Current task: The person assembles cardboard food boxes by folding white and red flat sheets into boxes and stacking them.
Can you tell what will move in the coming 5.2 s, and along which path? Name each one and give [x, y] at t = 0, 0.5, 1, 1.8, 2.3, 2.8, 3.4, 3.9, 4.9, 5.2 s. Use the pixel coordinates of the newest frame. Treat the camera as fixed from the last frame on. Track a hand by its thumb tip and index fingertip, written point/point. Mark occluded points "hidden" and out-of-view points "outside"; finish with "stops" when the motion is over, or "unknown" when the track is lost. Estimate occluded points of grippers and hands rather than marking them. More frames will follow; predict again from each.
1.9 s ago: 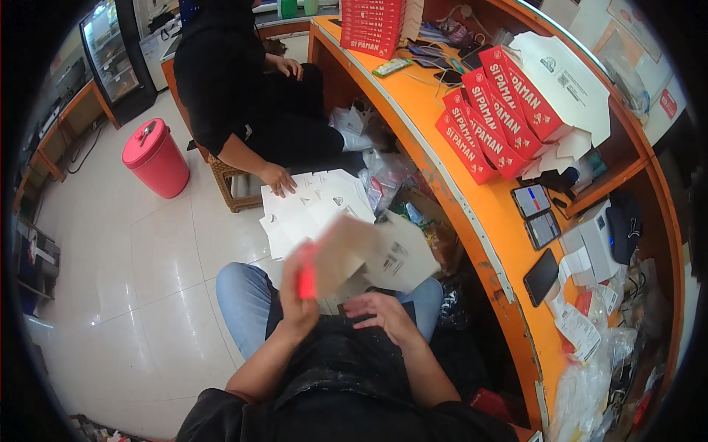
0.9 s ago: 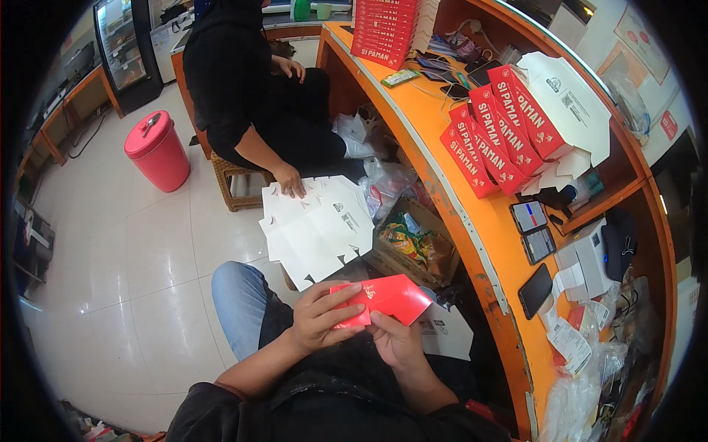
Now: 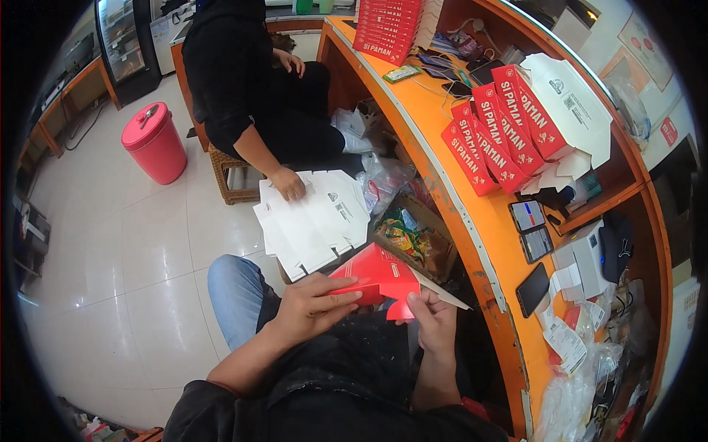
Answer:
red and white cardboard food box: [382, 281] [367, 292] [364, 293] [617, 88] [560, 105] stops
red and white cardboard food box: hidden [322, 215] [322, 215] [322, 215] [322, 215] [322, 215] [322, 215] [332, 209] [352, 272] [357, 291]
left hand: [352, 309]/[360, 292] [348, 297]/[345, 280] [344, 293]/[340, 277] [279, 256]/[294, 249] [284, 260]/[288, 258] [319, 270]/[308, 249] [321, 267]/[313, 250] [314, 241]/[310, 238] [343, 282]/[352, 261] [361, 302]/[363, 286]
right hand: [409, 296]/[407, 308] [365, 290]/[369, 305] [351, 300]/[357, 293] [594, 124]/[591, 119] [551, 120]/[552, 129] [597, 158]/[602, 150] [457, 313]/[468, 292] [391, 349]/[400, 330] [384, 323]/[396, 290] [378, 322]/[386, 295]

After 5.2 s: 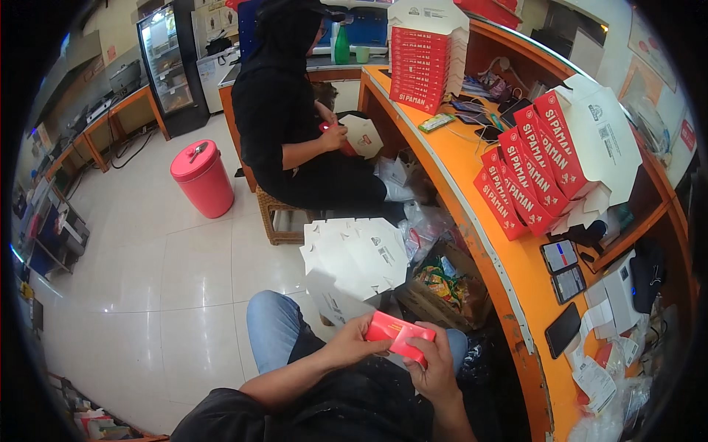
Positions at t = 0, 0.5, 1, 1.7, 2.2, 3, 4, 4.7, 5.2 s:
red and white cardboard food box: [382, 326] [369, 330] [362, 338] [364, 340] [381, 320] [368, 331] [374, 325] [414, 341] [405, 349]
left hand: [391, 342]/[395, 327] [373, 338]/[380, 327] [369, 343]/[379, 336] [369, 338]/[380, 333] [330, 298]/[354, 310] [362, 331]/[365, 317] [365, 342]/[369, 324] [384, 381]/[391, 353] [383, 371]/[387, 348]
right hand: [404, 360]/[414, 335] [387, 376]/[389, 357] [387, 379]/[383, 362] [381, 372]/[393, 340] [396, 376]/[389, 354] [362, 363]/[383, 343] [416, 343]/[399, 319] [407, 347]/[411, 326] [394, 356]/[404, 330]

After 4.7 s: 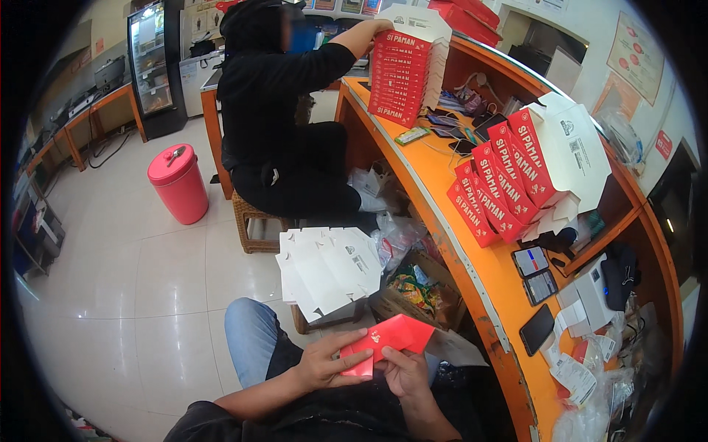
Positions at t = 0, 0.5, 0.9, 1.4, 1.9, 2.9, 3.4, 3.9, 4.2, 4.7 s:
red and white cardboard food box: [393, 343] [385, 351] [384, 343] [365, 342] [352, 292] [573, 142] [553, 144] [556, 160] stops
left hand: [366, 382]/[372, 354] [364, 372]/[368, 349] [354, 359]/[361, 340] [348, 353]/[348, 333] [294, 296]/[307, 291] [307, 319]/[312, 312] [310, 324]/[310, 316] [329, 341]/[321, 333] [327, 340]/[324, 339] [339, 347]/[324, 338]
right hand: [387, 349]/[389, 329] [375, 358]/[382, 333] [386, 349]/[376, 337] [372, 348]/[372, 353] [383, 352]/[384, 345] [570, 147]/[575, 149] [554, 146]/[568, 141] unknown

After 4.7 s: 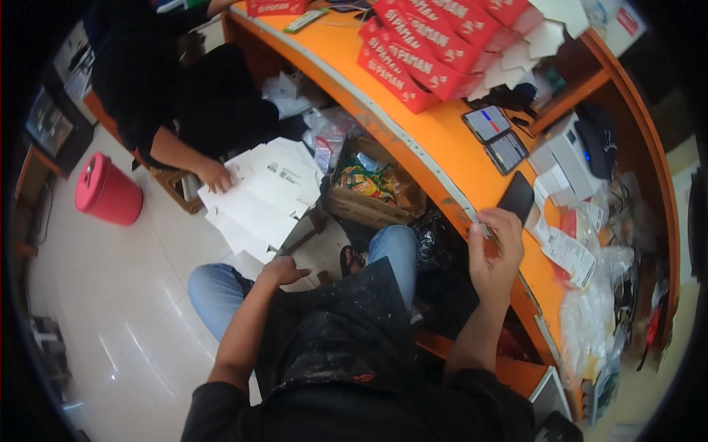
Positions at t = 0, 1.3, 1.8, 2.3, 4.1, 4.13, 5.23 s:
red and white cardboard food box: hidden [297, 192] [290, 183] [281, 184] [274, 228] [273, 235] [273, 272]
left hand: [308, 274]/[291, 269] [286, 241]/[278, 218] [277, 227]/[281, 210] [288, 240]/[279, 228] [276, 236]/[279, 221] [276, 240]/[278, 222] [276, 275]/[298, 266]
right hand: [477, 228]/[482, 220] [455, 240]/[457, 234] [453, 245]/[454, 238] [438, 244]/[431, 231] [314, 291]/[312, 257] [317, 294]/[319, 260] [320, 317]/[303, 302]

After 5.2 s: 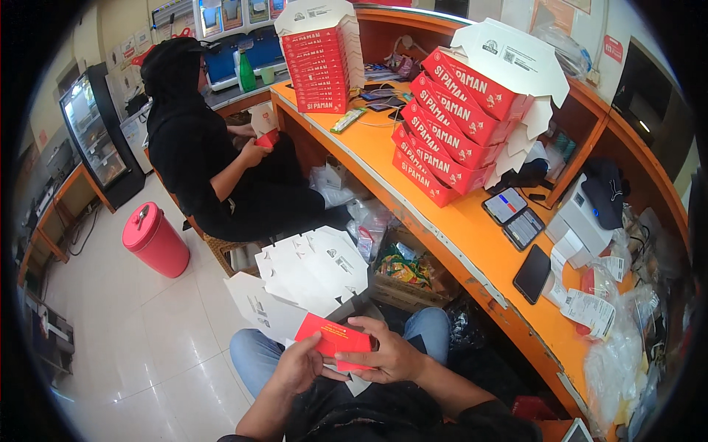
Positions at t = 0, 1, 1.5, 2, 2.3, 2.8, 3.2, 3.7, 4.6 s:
red and white cardboard food box: [319, 334] [345, 346] [348, 314] [351, 330] [352, 337] [343, 305] [342, 320] [389, 340] [379, 341]
left hand: [321, 337]/[339, 333] [334, 342]/[353, 342] [306, 308]/[326, 310] [336, 333]/[336, 317] [337, 336]/[345, 321] [313, 329]/[272, 317] [310, 337]/[300, 319] [334, 385]/[322, 346] [362, 362]/[353, 338]
right hand: [355, 373]/[342, 358] [367, 373]/[354, 352] [379, 358]/[366, 340] [361, 361]/[372, 341] [348, 368]/[362, 345] [380, 336]/[402, 316] [374, 343]/[360, 341] [362, 351]/[363, 329] [363, 360]/[362, 339]

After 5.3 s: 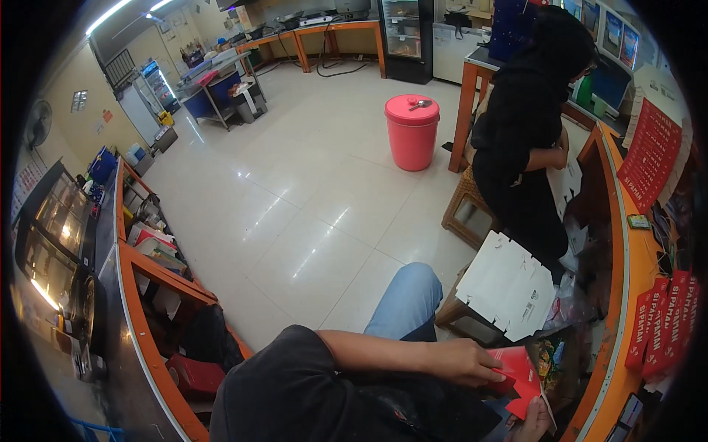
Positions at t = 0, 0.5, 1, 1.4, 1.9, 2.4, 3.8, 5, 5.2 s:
left hand: [481, 386]/[506, 374] [496, 358]/[507, 340] [488, 316]/[494, 314] [477, 323]/[483, 320] [474, 320]/[488, 302] [473, 302]/[473, 299] [467, 306]/[473, 296] [476, 314]/[478, 305] [476, 315]/[482, 305]
right hand: [536, 397]/[521, 405] [475, 398]/[493, 389] unknown

